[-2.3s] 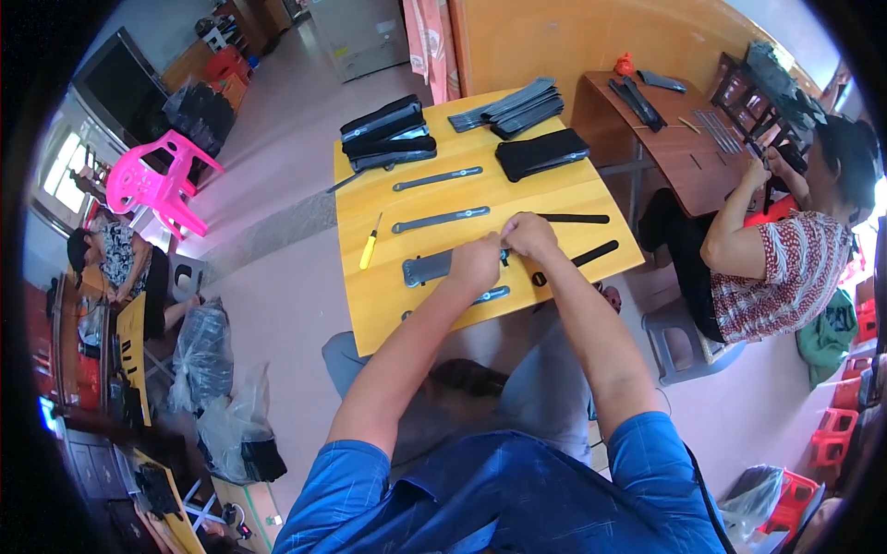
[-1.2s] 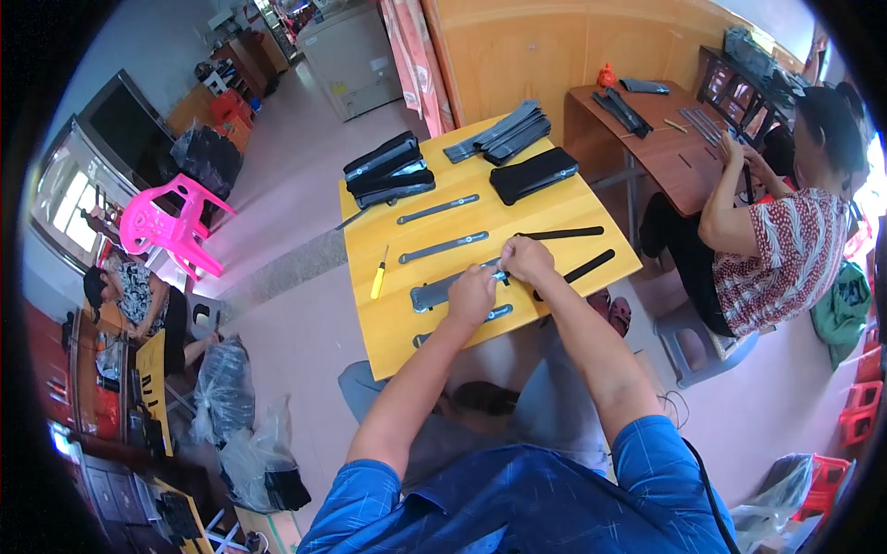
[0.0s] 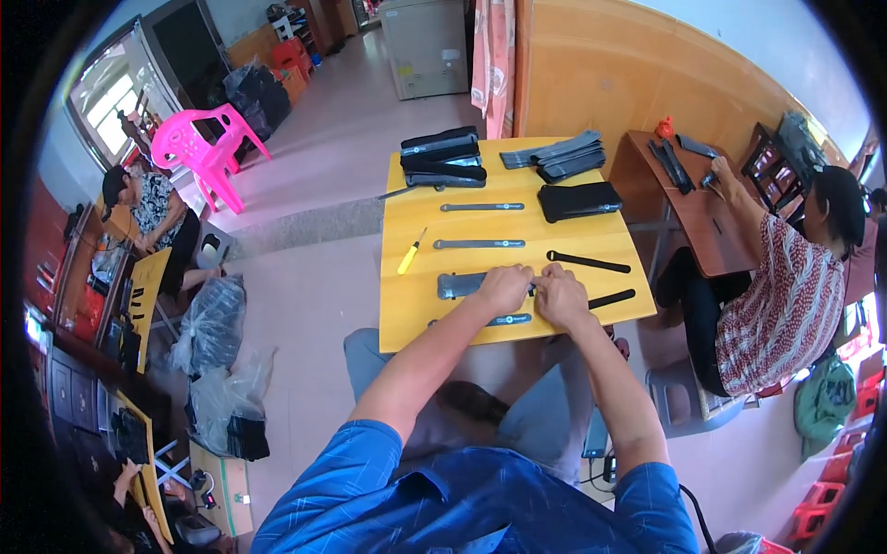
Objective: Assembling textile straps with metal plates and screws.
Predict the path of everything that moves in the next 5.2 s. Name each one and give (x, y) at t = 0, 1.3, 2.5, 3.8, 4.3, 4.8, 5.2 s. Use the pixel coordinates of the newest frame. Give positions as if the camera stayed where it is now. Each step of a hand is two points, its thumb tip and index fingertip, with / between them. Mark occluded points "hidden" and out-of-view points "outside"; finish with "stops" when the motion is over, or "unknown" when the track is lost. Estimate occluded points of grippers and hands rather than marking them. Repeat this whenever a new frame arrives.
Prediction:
grey hook-and-loop strap with logo: (464, 291) (468, 291) hidden hidden (444, 362) (483, 323) (490, 302)
left hand: (526, 284)/(522, 281) (538, 294)/(529, 280) (320, 355)/(307, 364) (448, 421)/(434, 411) (424, 390)/(425, 386) (427, 334)/(428, 343) (438, 307)/(439, 319)
right hand: (542, 295)/(534, 284) (545, 300)/(536, 283) (481, 327)/(471, 282) (438, 418)/(434, 417) (484, 328)/(462, 323) (520, 305)/(514, 302) (530, 293)/(531, 295)

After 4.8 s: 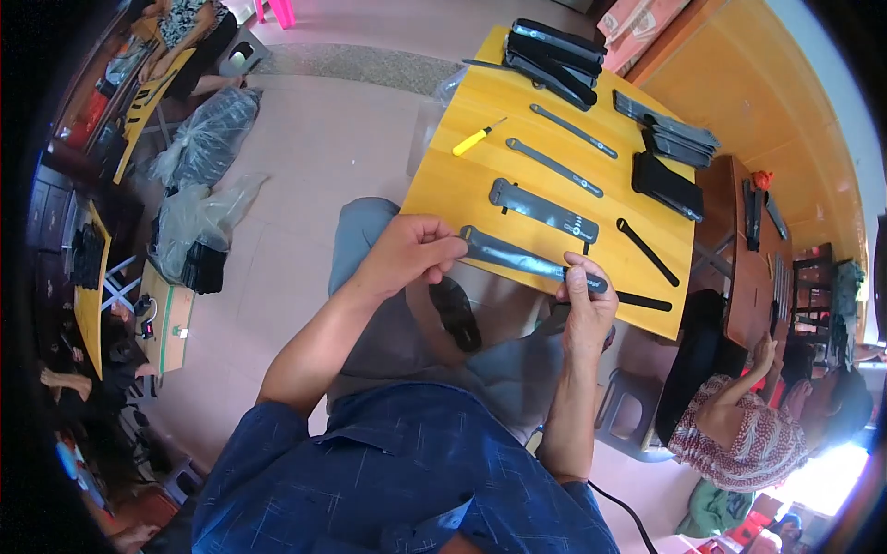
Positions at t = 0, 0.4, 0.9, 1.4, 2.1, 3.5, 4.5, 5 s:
grey hook-and-loop strap with logo: (529, 262) (543, 229) (538, 216) stops
left hand: (460, 244)/(455, 254) (480, 213)/(475, 226) (484, 210)/(476, 217) (484, 210)/(474, 216) (486, 207)/(475, 213) (485, 209)/(473, 215) (485, 209)/(471, 214) (467, 207)/(455, 214)
right hand: (579, 265)/(570, 255) (584, 251)/(582, 253) (584, 248)/(581, 249) (583, 248)/(581, 250) (583, 244)/(581, 249) (580, 243)/(580, 247) (580, 239)/(580, 246) (581, 234)/(585, 241)

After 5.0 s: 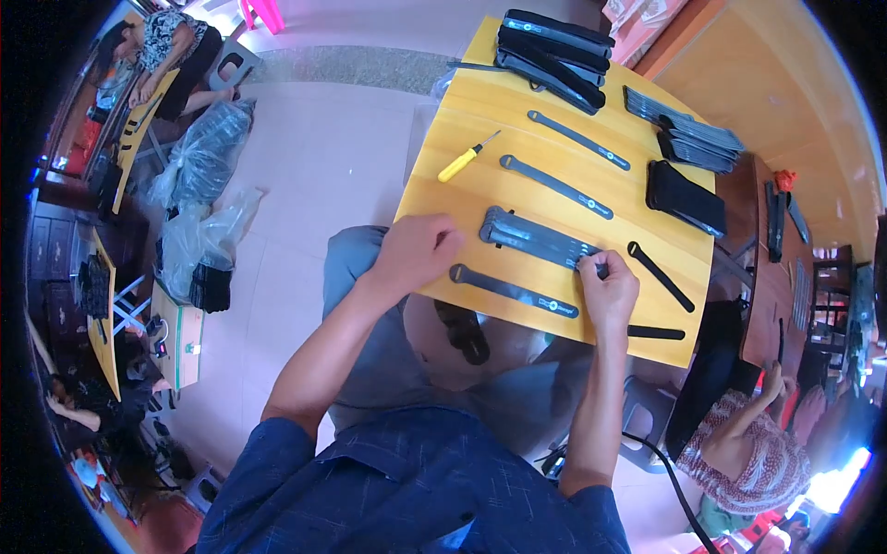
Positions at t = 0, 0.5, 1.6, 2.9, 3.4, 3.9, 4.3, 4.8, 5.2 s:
grey hook-and-loop strap with logo: (513, 291) (513, 291) (513, 291) (513, 291) (508, 288) (491, 339) (480, 332) (525, 283) (533, 257)
left hand: (459, 237)/(448, 244) (451, 255)/(453, 247) (480, 295)/(490, 246) (481, 271)/(488, 234) (453, 296)/(466, 270) (465, 334)/(479, 332) (465, 327)/(465, 317) (468, 257)/(462, 261) (476, 240)/(467, 245)
right hand: (589, 259)/(594, 265) (606, 262)/(614, 261) (573, 292)/(580, 266) (560, 305)/(591, 260) (530, 318)/(552, 283) (496, 344)/(498, 314) (490, 335)/(488, 336) (563, 296)/(565, 298) (571, 272)/(575, 275)

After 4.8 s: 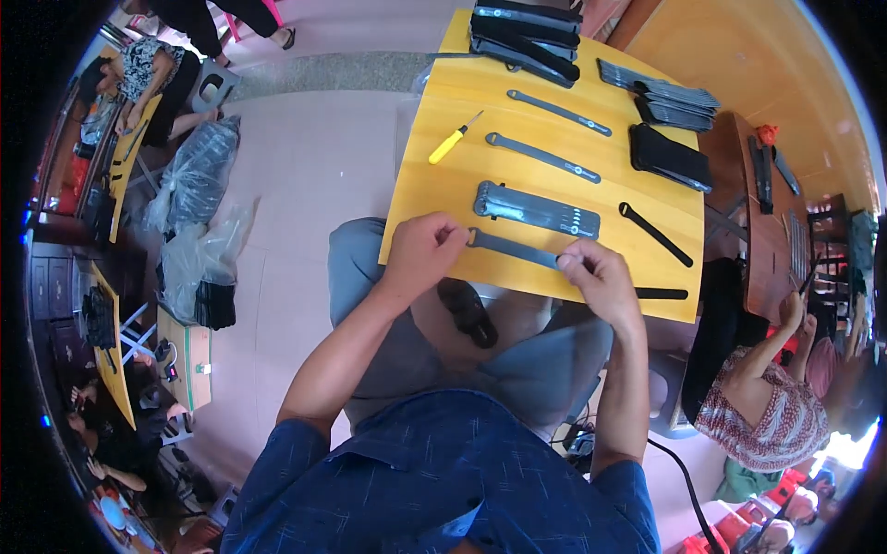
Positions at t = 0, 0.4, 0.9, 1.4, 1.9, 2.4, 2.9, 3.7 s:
grey hook-and-loop strap with logo: (521, 251) (526, 226) stops
left hand: (463, 234)/(459, 239) (470, 217)/(461, 224) stops
right hand: (560, 260)/(562, 263) (565, 237)/(570, 240) stops

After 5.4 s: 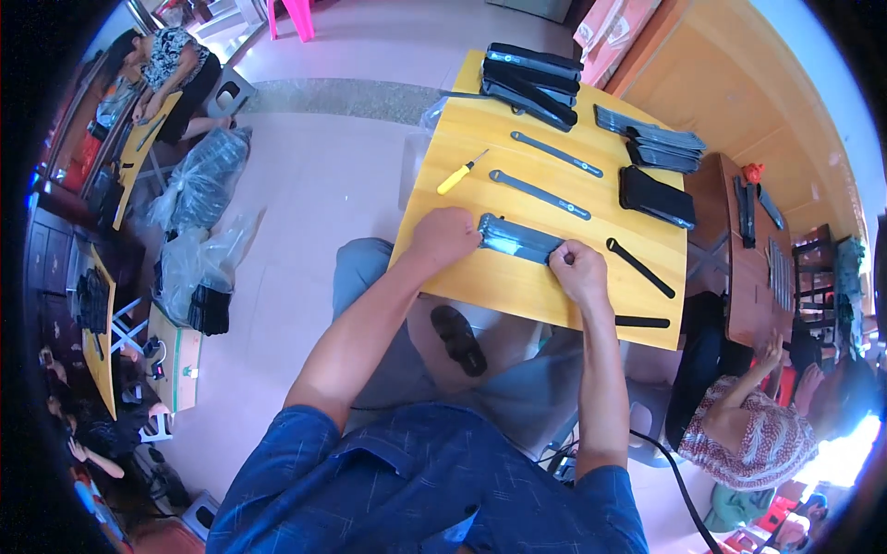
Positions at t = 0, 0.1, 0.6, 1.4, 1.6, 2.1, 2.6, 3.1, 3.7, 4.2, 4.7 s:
left hand: (477, 238)/(464, 237) (478, 236)/(465, 234) (478, 234)/(466, 231) (473, 232)/(467, 229) (472, 233)/(465, 229) (477, 241)/(473, 226) (507, 299)/(515, 252) (487, 287)/(479, 235) (511, 294)/(514, 243) (489, 288)/(480, 232) (501, 326)/(516, 280)
right hand: (555, 257)/(557, 260) (555, 254)/(557, 258) (555, 252)/(557, 254) (555, 250)/(559, 255) (553, 250)/(558, 255) (554, 258)/(569, 241) (520, 296)/(541, 255) (533, 296)/(567, 260) (508, 295)/(533, 254) (531, 293)/(566, 258) (578, 335)/(607, 302)

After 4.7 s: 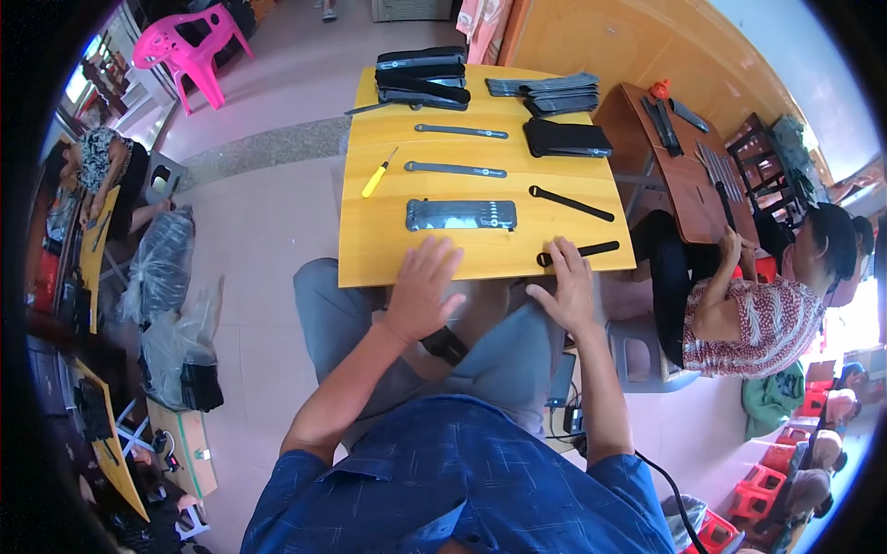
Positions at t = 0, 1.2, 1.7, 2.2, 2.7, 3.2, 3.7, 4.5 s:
grey strap with black back: (582, 251) (465, 243) (465, 232) stops
left hand: (458, 297)/(455, 248) (408, 245)/(411, 253) (405, 236)/(401, 243) stops
right hand: (535, 285)/(552, 245) (512, 244)/(512, 251) (518, 231)/(516, 237) stops

